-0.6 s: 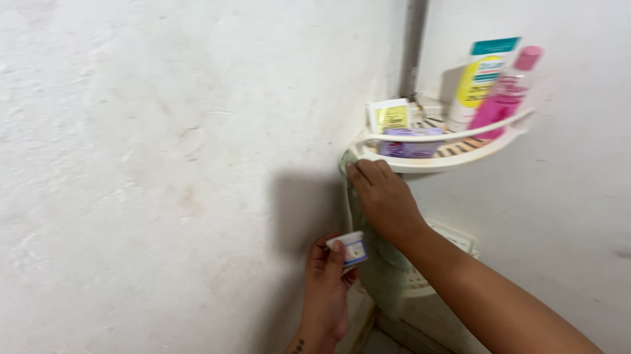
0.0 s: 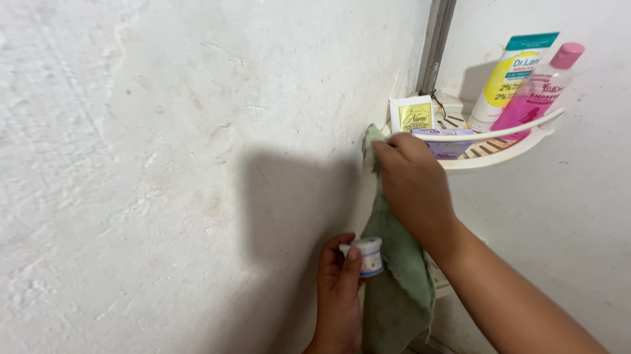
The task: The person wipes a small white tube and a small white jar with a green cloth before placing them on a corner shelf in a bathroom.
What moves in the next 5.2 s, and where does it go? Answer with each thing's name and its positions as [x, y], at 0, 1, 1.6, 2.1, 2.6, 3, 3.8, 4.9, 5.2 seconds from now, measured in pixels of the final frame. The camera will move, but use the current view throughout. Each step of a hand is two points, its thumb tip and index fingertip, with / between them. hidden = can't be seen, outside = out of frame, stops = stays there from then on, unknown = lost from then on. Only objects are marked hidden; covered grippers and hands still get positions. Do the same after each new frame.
green cloth: [396, 270] [510, 224] [520, 223] [523, 228] [529, 247] [542, 231] [533, 232] [545, 187] [563, 199]
small white jar with blue label: [365, 257] [446, 218] [459, 219] [504, 192] [496, 103] [477, 120] [463, 123] stops
white and yellow tube with teal end: [513, 81] [513, 81] [513, 81] [513, 81] [513, 81] [513, 81] [511, 94] [516, 86] [516, 85]
left hand: [350, 245]/[353, 237] [433, 217]/[422, 207] [445, 219]/[433, 210] [500, 211]/[474, 183] [480, 124]/[469, 101] [460, 145]/[451, 115] [512, 74]/[496, 46] [490, 79]/[473, 54] [448, 119]/[438, 116]
right hand: [383, 168]/[376, 153] [533, 183]/[528, 159] [565, 147]/[552, 136] [568, 155]/[556, 142] [572, 168]/[560, 154] [578, 170]/[577, 155] [576, 161]/[576, 151] [522, 117]/[562, 72] [552, 110]/[574, 97]

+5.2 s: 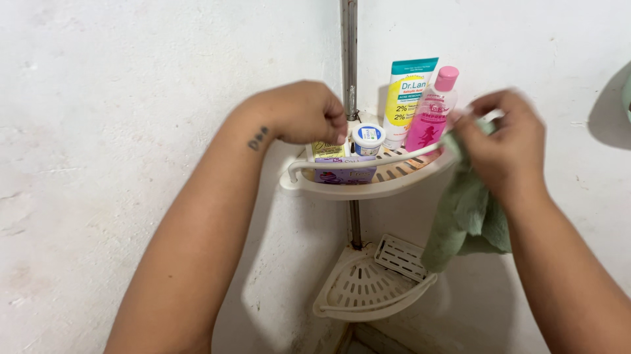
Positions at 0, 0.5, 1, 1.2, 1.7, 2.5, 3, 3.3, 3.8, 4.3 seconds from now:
green cloth: [467, 208] [407, 276] [402, 261] [403, 255] [412, 258] [370, 253] [398, 246] [369, 256] [465, 221] [404, 283]
purple soap packet: [345, 170] [344, 165] [337, 159] [334, 159] [334, 159] [325, 167] stops
left hand: [345, 141]/[340, 137] [339, 157]/[333, 150] [330, 162]/[341, 142] [327, 157]/[338, 144] [325, 154]/[336, 144] [307, 125]/[311, 111] [310, 233]/[309, 212] [306, 257]/[307, 236] [388, 316]/[389, 296] [382, 269]/[373, 236]
right hand: [445, 124]/[467, 109] [379, 189]/[377, 168] [376, 194]/[377, 170] [411, 199]/[400, 175] [423, 212]/[425, 197] [412, 198]/[400, 178] [343, 220]/[330, 202] [418, 194]/[409, 179] [468, 154]/[474, 148] [433, 231]/[433, 217]

